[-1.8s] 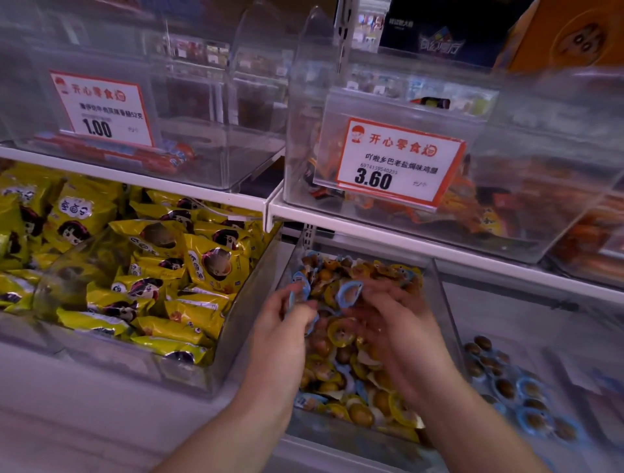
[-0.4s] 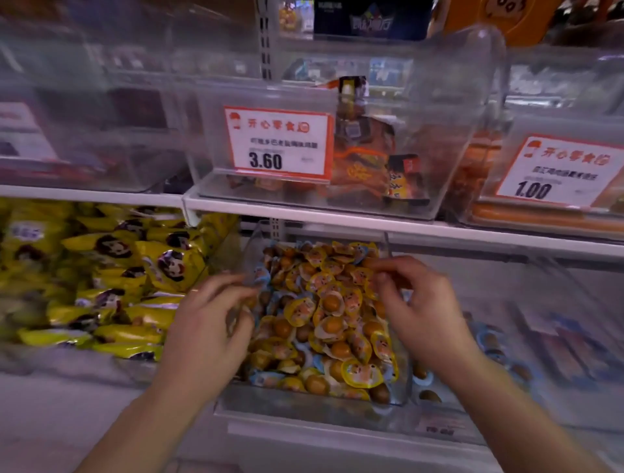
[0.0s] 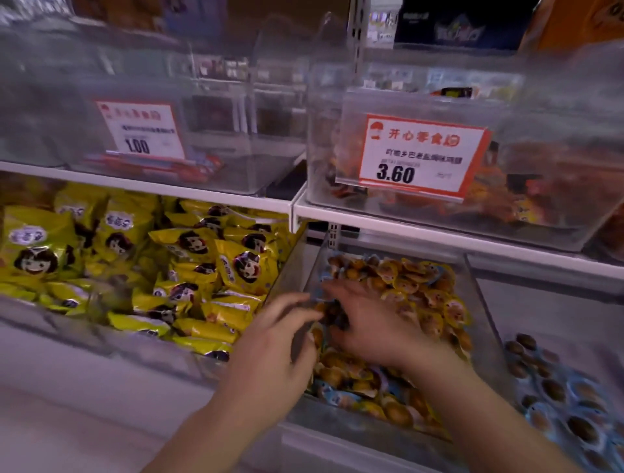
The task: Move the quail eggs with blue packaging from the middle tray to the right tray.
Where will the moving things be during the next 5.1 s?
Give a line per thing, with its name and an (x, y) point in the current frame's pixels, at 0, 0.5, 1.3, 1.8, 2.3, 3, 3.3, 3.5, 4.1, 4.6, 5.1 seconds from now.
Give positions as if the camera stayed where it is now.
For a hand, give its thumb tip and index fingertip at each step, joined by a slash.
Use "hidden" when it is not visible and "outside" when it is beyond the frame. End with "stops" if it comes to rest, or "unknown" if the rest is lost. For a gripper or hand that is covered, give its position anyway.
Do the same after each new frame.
blue-wrapped quail eggs: (334, 314) (334, 318) (414, 309) (441, 313) (538, 326) hidden hidden hidden hidden hidden hidden
blue-wrapped quail eggs: hidden hidden hidden hidden hidden hidden hidden hidden (374, 344) (400, 308) (567, 334)
left hand: (311, 333)/(324, 316) (300, 321)/(314, 307) (396, 319)/(376, 270) (428, 343)/(419, 299) (399, 349)/(410, 319) (395, 381)/(384, 375) (359, 356)/(349, 358) (354, 355)/(360, 339) (379, 351)/(375, 322) (411, 316)/(400, 301) (448, 346)/(440, 318)
right hand: (324, 326)/(319, 278) (327, 343)/(317, 306) (409, 290)/(399, 297) (423, 318)/(420, 309) (510, 310)/(514, 327) (456, 333)/(440, 322) (399, 333)/(386, 304) (363, 354)/(355, 307) (387, 335)/(381, 328) (422, 296)/(388, 303) (541, 313)/(537, 314)

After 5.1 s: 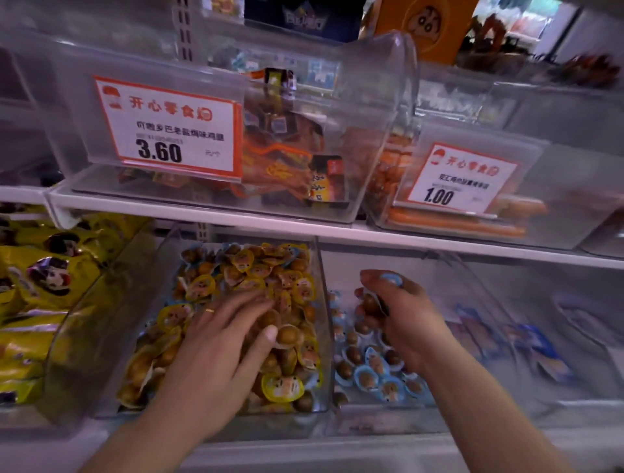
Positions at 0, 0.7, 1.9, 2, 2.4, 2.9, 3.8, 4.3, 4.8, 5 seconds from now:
blue-wrapped quail eggs: hidden hidden (255, 287) (266, 281) (273, 303) (276, 310) (269, 313) (300, 289) hidden hidden
blue-wrapped quail egg: hidden hidden (214, 310) (217, 296) hidden hidden hidden hidden hidden hidden
left hand: (272, 326)/(278, 299) (216, 347)/(219, 329) (216, 305)/(209, 304) (212, 286)/(209, 297) (215, 290)/(227, 265) (218, 304)/(220, 301) (224, 313)/(223, 298) (272, 313)/(290, 270) (311, 384)/(316, 330) (292, 379)/(296, 345)
right hand: (363, 279)/(361, 281) (280, 283)/(264, 269) (246, 297)/(249, 275) (259, 287)/(260, 272) (263, 284)/(250, 281) (268, 295)/(257, 289) (264, 285)/(253, 291) (282, 269)/(274, 268) (402, 300)/(391, 305) (392, 283)/(380, 280)

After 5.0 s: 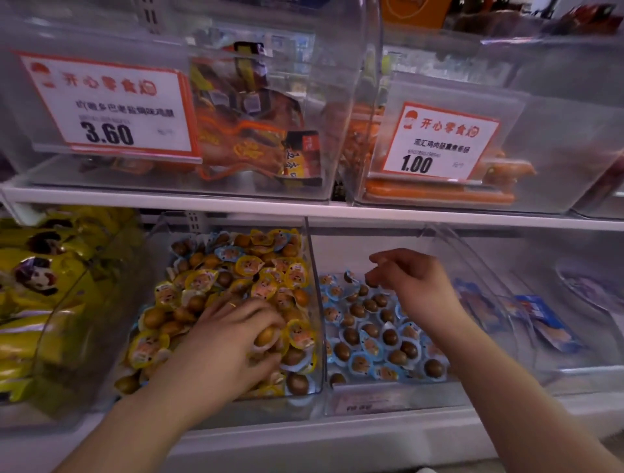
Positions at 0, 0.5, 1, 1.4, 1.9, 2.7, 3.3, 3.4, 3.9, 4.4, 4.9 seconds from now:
blue-wrapped quail eggs: hidden hidden (247, 318) (246, 314) (212, 322) (185, 388) (222, 316) (223, 318) (250, 318) (321, 283) hidden
left hand: (285, 363)/(288, 330) (196, 311)/(203, 298) (206, 356)/(215, 322) (225, 366)/(222, 336) (141, 284)/(147, 269) (135, 379)/(161, 366) (159, 377)/(166, 371) (160, 353)/(163, 356) (232, 276)/(241, 284) (342, 298)/(320, 245) (187, 304)/(201, 312)
right hand: (384, 262)/(371, 259) (230, 357)/(215, 327) (242, 319)/(240, 306) (245, 309)/(240, 293) (201, 325)/(200, 315) (155, 427)/(155, 396) (205, 313)/(208, 309) (207, 314)/(210, 310) (271, 274)/(225, 280) (304, 289)/(298, 277) (417, 256)/(407, 256)

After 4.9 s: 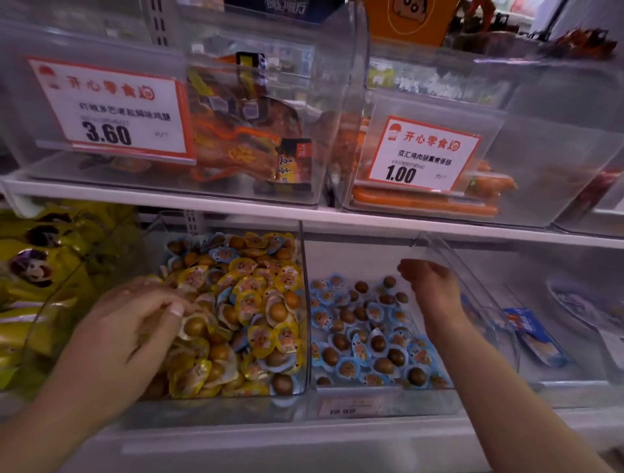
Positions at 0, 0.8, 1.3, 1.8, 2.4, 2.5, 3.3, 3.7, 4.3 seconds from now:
blue-wrapped quail eggs: hidden hidden hidden hidden hidden hidden (165, 387) (184, 363) (196, 327)
left hand: (176, 301)/(190, 309) (57, 400)/(87, 380) (102, 408)/(120, 370) (161, 412)/(159, 368) (160, 421)/(160, 368) (156, 420)/(153, 375) (153, 381)/(136, 397) (147, 386)/(163, 376) (166, 396)/(170, 377)
right hand: (407, 264)/(398, 264) (102, 398)/(87, 375) (168, 355)/(144, 309) (172, 370)/(155, 332) (156, 414)/(136, 360) (150, 438)/(144, 369) (155, 416)/(172, 390) (184, 364)/(176, 351) (183, 322)/(182, 318)

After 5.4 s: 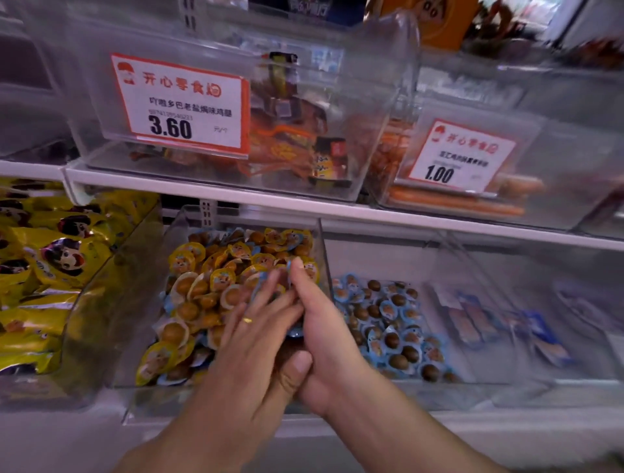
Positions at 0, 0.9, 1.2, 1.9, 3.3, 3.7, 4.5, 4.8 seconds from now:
blue-wrapped quail eggs: hidden hidden hidden hidden (92, 336) (69, 320) (82, 328) (112, 299)
left hand: (314, 349)/(314, 293) (227, 358)/(229, 353) (236, 367)/(204, 370) (244, 381)/(247, 348) (85, 298)/(123, 299) (56, 291)/(94, 289) (69, 298)/(104, 296) (112, 278)/(134, 268)
right hand: (289, 257)/(252, 275) (261, 310)/(243, 304) (241, 332)/(225, 322) (239, 321)/(222, 321) (178, 373)/(175, 360) (152, 360)/(131, 360) (142, 346)/(176, 347) (195, 297)/(183, 311)

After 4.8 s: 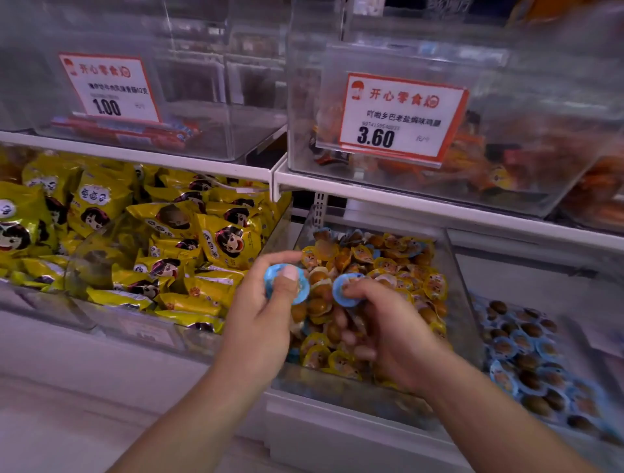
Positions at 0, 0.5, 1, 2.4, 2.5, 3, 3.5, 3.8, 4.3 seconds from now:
blue-wrapped quail eggs: (287, 284) (460, 311) hidden hidden hidden hidden hidden hidden hidden
blue-wrapped quail egg: (349, 290) (485, 291) hidden hidden hidden hidden hidden hidden hidden
blue-wrapped quail eggs: hidden hidden hidden hidden hidden (352, 264) (386, 297) (402, 282) hidden
left hand: (289, 265)/(303, 259) (472, 356)/(451, 279) (360, 311)/(343, 271) (289, 335)/(288, 335) (288, 337)/(285, 339) (298, 299)/(308, 289) (373, 292)/(370, 291) (392, 298)/(394, 289) (365, 303)/(359, 269)
right hand: (341, 292)/(327, 303) (449, 279)/(434, 279) (570, 283)/(563, 280) (296, 292)/(303, 266) (291, 299)/(302, 262) (339, 262)/(341, 275) (385, 273)/(368, 277) (392, 273)/(380, 275) (525, 302)/(517, 308)

